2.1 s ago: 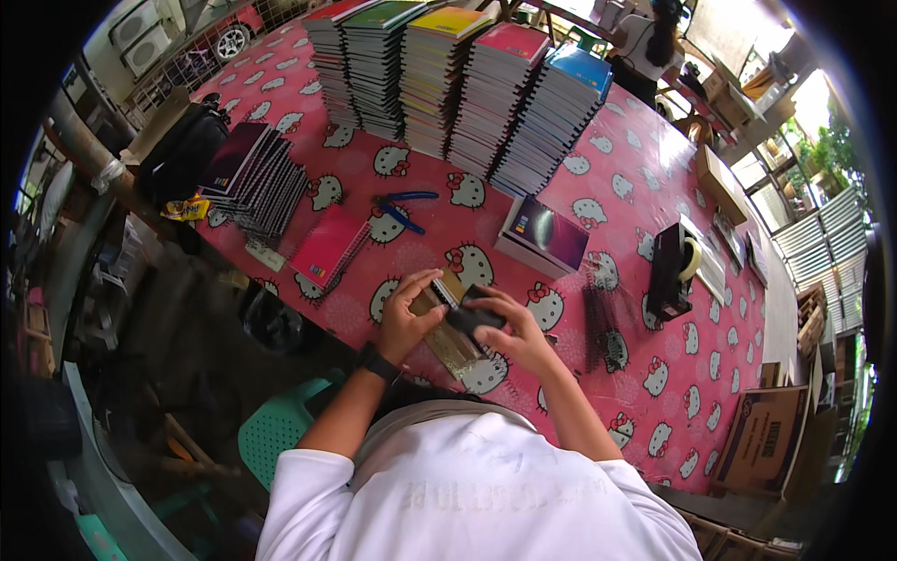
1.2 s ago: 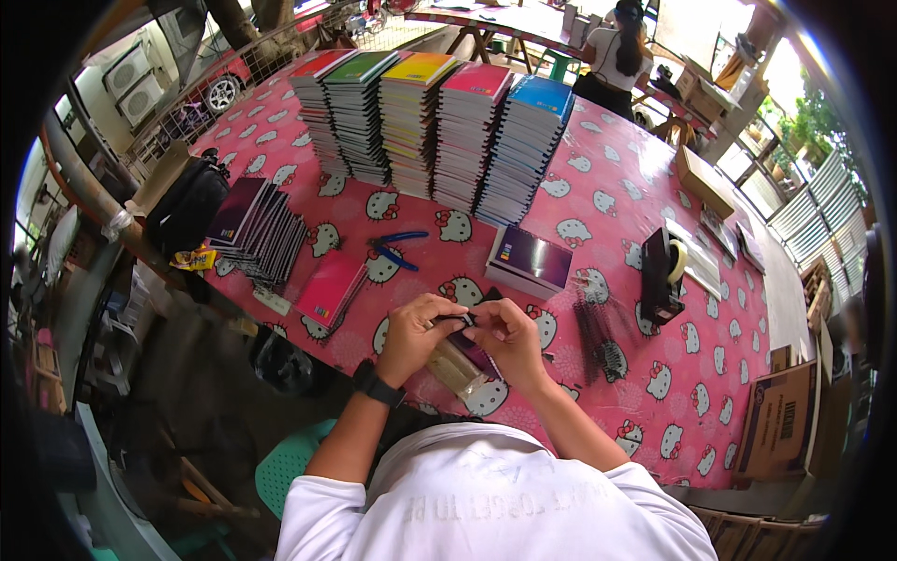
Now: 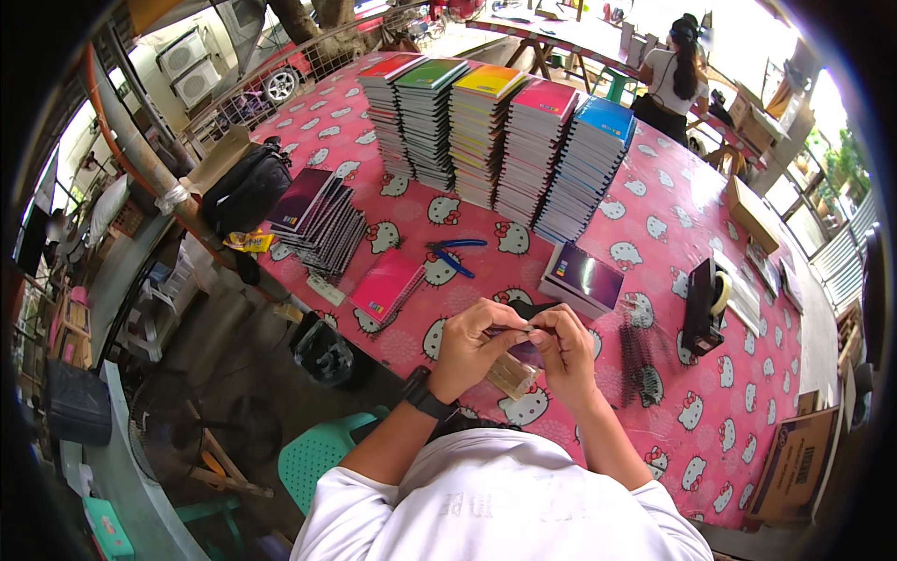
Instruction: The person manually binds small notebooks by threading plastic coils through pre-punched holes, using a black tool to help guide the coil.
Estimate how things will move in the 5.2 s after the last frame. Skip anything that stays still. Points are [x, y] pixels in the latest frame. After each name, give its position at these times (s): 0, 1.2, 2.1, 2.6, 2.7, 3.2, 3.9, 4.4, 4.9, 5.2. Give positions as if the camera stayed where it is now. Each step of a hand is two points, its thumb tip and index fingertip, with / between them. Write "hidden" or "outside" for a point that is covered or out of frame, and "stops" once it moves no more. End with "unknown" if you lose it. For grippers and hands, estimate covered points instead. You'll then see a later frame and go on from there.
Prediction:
small purple notebook: [521, 345] [303, 195] stops
small purple notebook: [587, 276] [581, 273] [515, 308] [519, 336] [509, 330] [507, 327] [507, 342] stops
black plastic spiral coil: [510, 330] [318, 201] stops
black plastic spiral coil: hidden hidden hidden hidden hidden hidden hidden [617, 352] [569, 370] [568, 376]
left hand: [520, 335]/[519, 323] [476, 320]/[480, 286] [490, 287]/[503, 302] [481, 313]/[490, 309] [470, 309]/[479, 305] [470, 305]/[479, 300] [488, 318]/[480, 293] [526, 361]/[541, 344] [522, 364]/[533, 354] [522, 363]/[532, 355]
right hand: [522, 337]/[533, 322] [578, 302]/[585, 281] [540, 332]/[538, 320] [543, 369]/[548, 360] [540, 363]/[544, 357] [528, 365]/[540, 351] [608, 348]/[618, 334] [606, 352]/[607, 336] [559, 376]/[555, 362] [556, 378]/[551, 367]

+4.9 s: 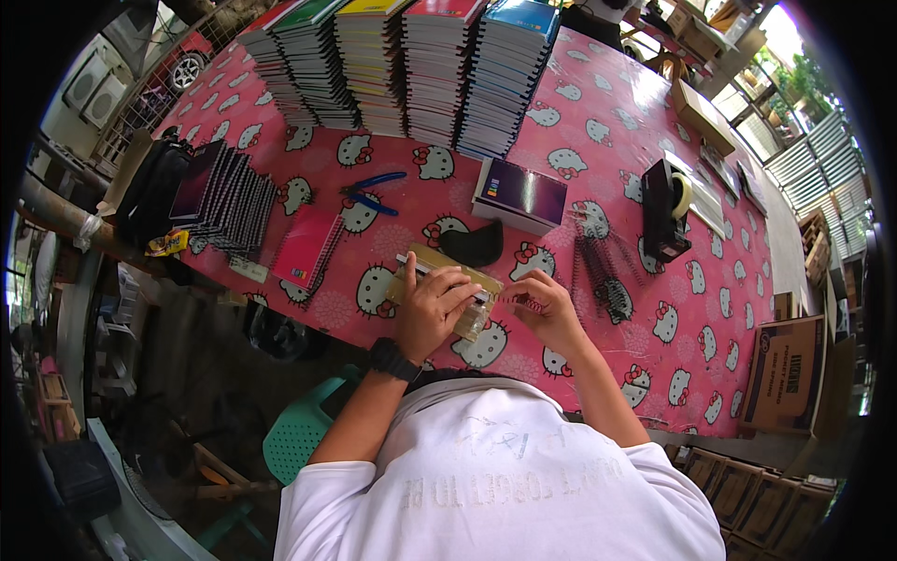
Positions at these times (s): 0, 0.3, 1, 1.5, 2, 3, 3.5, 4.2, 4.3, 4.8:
black curved rubber tool: [474, 245] [474, 245] [474, 245] [469, 249] [513, 267] [473, 264] stops
small purple notebook: [444, 280] [446, 281] [446, 283] [445, 282] [455, 287] [447, 288] [447, 286] [461, 293] [456, 296] [444, 277]
black plastic spiral coil: [521, 300] [522, 307] [515, 315] [512, 324] [512, 326] [470, 296] [450, 282] [458, 282] [454, 284] [449, 260]
left hand: [469, 301]/[478, 288] [468, 300]/[477, 290] [484, 313]/[491, 289] [489, 309]/[488, 297] [465, 297]/[452, 253] [440, 291]/[406, 249] [429, 282]/[411, 250] [465, 285]/[460, 272] [465, 284]/[459, 273] [441, 260]/[432, 248]
right hand: [513, 307]/[504, 292] [510, 310]/[502, 299] [506, 307]/[497, 276] [468, 266]/[486, 234] [511, 288]/[509, 264] [476, 292]/[467, 263] [474, 277]/[477, 243] [459, 289]/[477, 271] [459, 291]/[477, 274] [461, 267]/[465, 240]

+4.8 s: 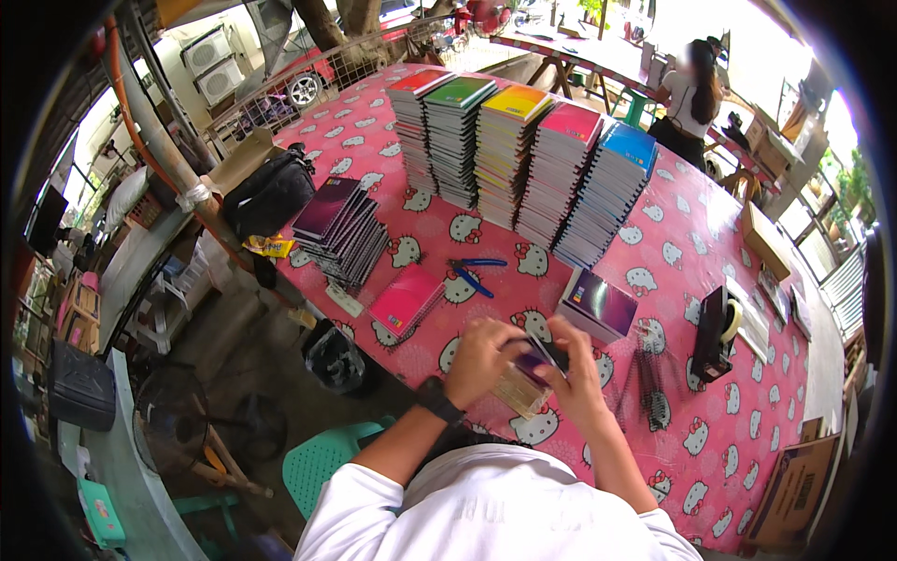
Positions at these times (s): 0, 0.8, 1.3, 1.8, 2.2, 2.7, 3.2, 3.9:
small purple notebook: [531, 359] [325, 203] stops
small purple notebook: [601, 302] [597, 298] [592, 295] [619, 278] [546, 365] [517, 365] stops
black plastic spiral coil: [538, 346] [341, 209] stops
black plastic spiral coil: hidden hidden hidden hidden hidden [630, 379] [576, 387] [569, 398]
left hand: [525, 345]/[520, 334] [429, 262]/[420, 250] [521, 354]/[515, 349] [520, 334]/[515, 320] [514, 355]/[526, 343] [500, 348]/[490, 322] [556, 392]/[548, 351] [543, 396]/[550, 382]
right hand: [541, 355]/[550, 333] [594, 327]/[603, 305] [595, 317]/[600, 304] [624, 299]/[627, 277] [565, 384]/[583, 357] [610, 374]/[617, 361] [575, 397]/[570, 380] [568, 386]/[569, 363]

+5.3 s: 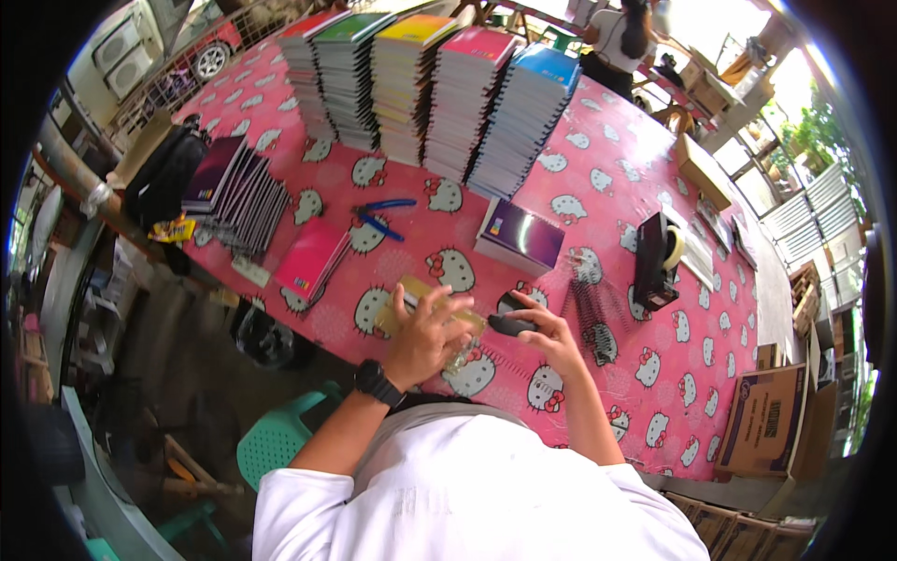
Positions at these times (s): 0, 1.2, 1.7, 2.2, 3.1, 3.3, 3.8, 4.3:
black curved rubber tool: [512, 320] [471, 289] [452, 298] [442, 292] [474, 280] stops
small purple notebook: [437, 316] [442, 310] [444, 315] [444, 312] [475, 308] [473, 313] [474, 315] [217, 180]
black plastic spiral coil: [506, 365] [470, 330] [459, 322] [454, 318] [452, 290] [459, 295] [452, 299] [232, 171]
left hand: [464, 343]/[471, 323] [420, 311]/[407, 278] [417, 307]/[407, 276] [412, 306]/[407, 275] [463, 297]/[463, 281] [468, 303]/[468, 286] [469, 308]/[460, 288] [189, 132]/[194, 133]
right hand: [519, 339]/[509, 315] [475, 306]/[474, 286] [465, 308]/[457, 294] [455, 305]/[446, 291] [465, 309]/[469, 275] [477, 306]/[484, 282] [468, 306]/[479, 294] [515, 289]/[524, 255]

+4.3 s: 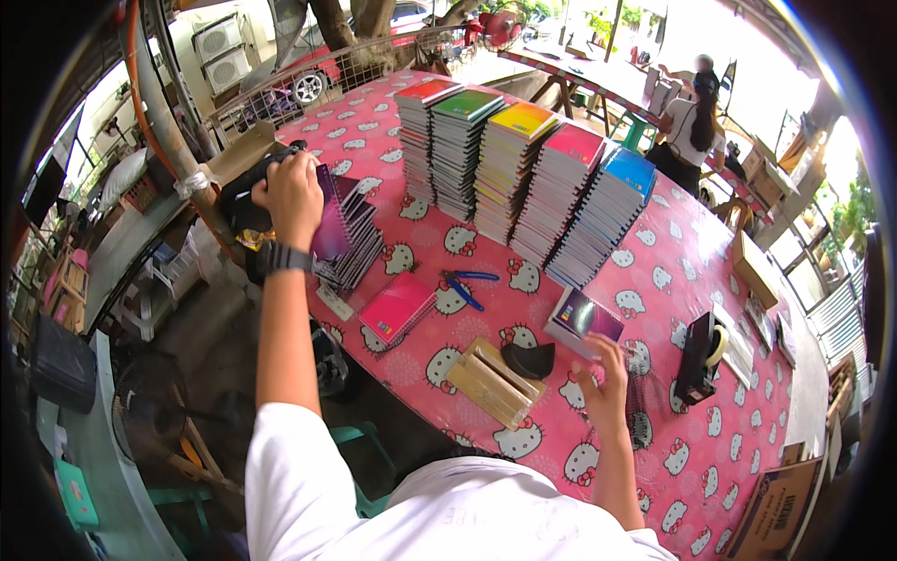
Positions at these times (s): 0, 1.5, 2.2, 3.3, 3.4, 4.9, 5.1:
small purple notebook: [589, 320] [592, 319] [530, 363] [506, 378] stops
black plastic spiral coil: hidden [602, 413] [602, 413] [602, 413] [602, 413] [554, 420] [554, 443]
left hand: [311, 163]/[314, 165] [502, 361]/[497, 340] [510, 360]/[510, 340] [493, 351]/[499, 343] [492, 351]/[498, 342] [538, 409]/[542, 399] [545, 417]/[544, 406]
right hand: [573, 369]/[586, 340] [600, 320]/[618, 309] [551, 379]/[562, 369] [528, 382]/[534, 365] [534, 381]/[538, 366] [551, 405]/[551, 386] [546, 380]/[552, 352]

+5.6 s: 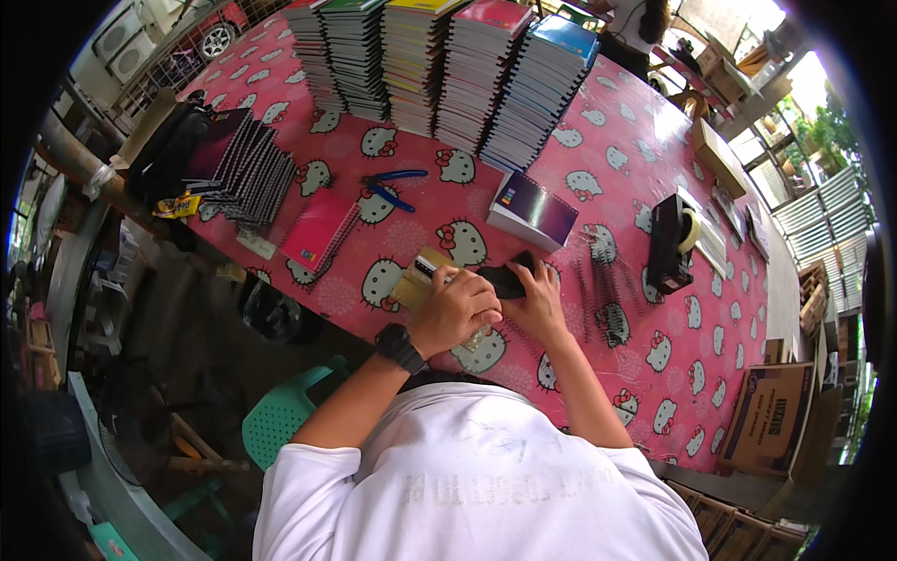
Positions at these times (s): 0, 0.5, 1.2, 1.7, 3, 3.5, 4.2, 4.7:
black curved rubber tool: [505, 278] [522, 306] [516, 301] [537, 290] [541, 310] [561, 297] [527, 270] [507, 258]
small purple notebook: [448, 286] [452, 291] [465, 285] [470, 273] [465, 282] [462, 275] [474, 280] [472, 279]
black plastic spiral coil: [510, 351] [517, 350] [526, 330] [528, 324] [512, 338] [513, 332] [515, 326] [502, 309]
left hand: [500, 321]/[498, 310] [497, 333]/[495, 316] [449, 283]/[436, 243] [493, 310]/[500, 296] [491, 308]/[494, 297] [485, 318]/[487, 300] [461, 282]/[445, 238] [462, 283]/[446, 240]
right hand: [498, 301]/[511, 264] [527, 324]/[525, 296] [527, 322]/[514, 296] [544, 305]/[532, 285] [522, 318]/[512, 301] [543, 305]/[519, 288] [520, 299]/[511, 281] [502, 282]/[499, 260]

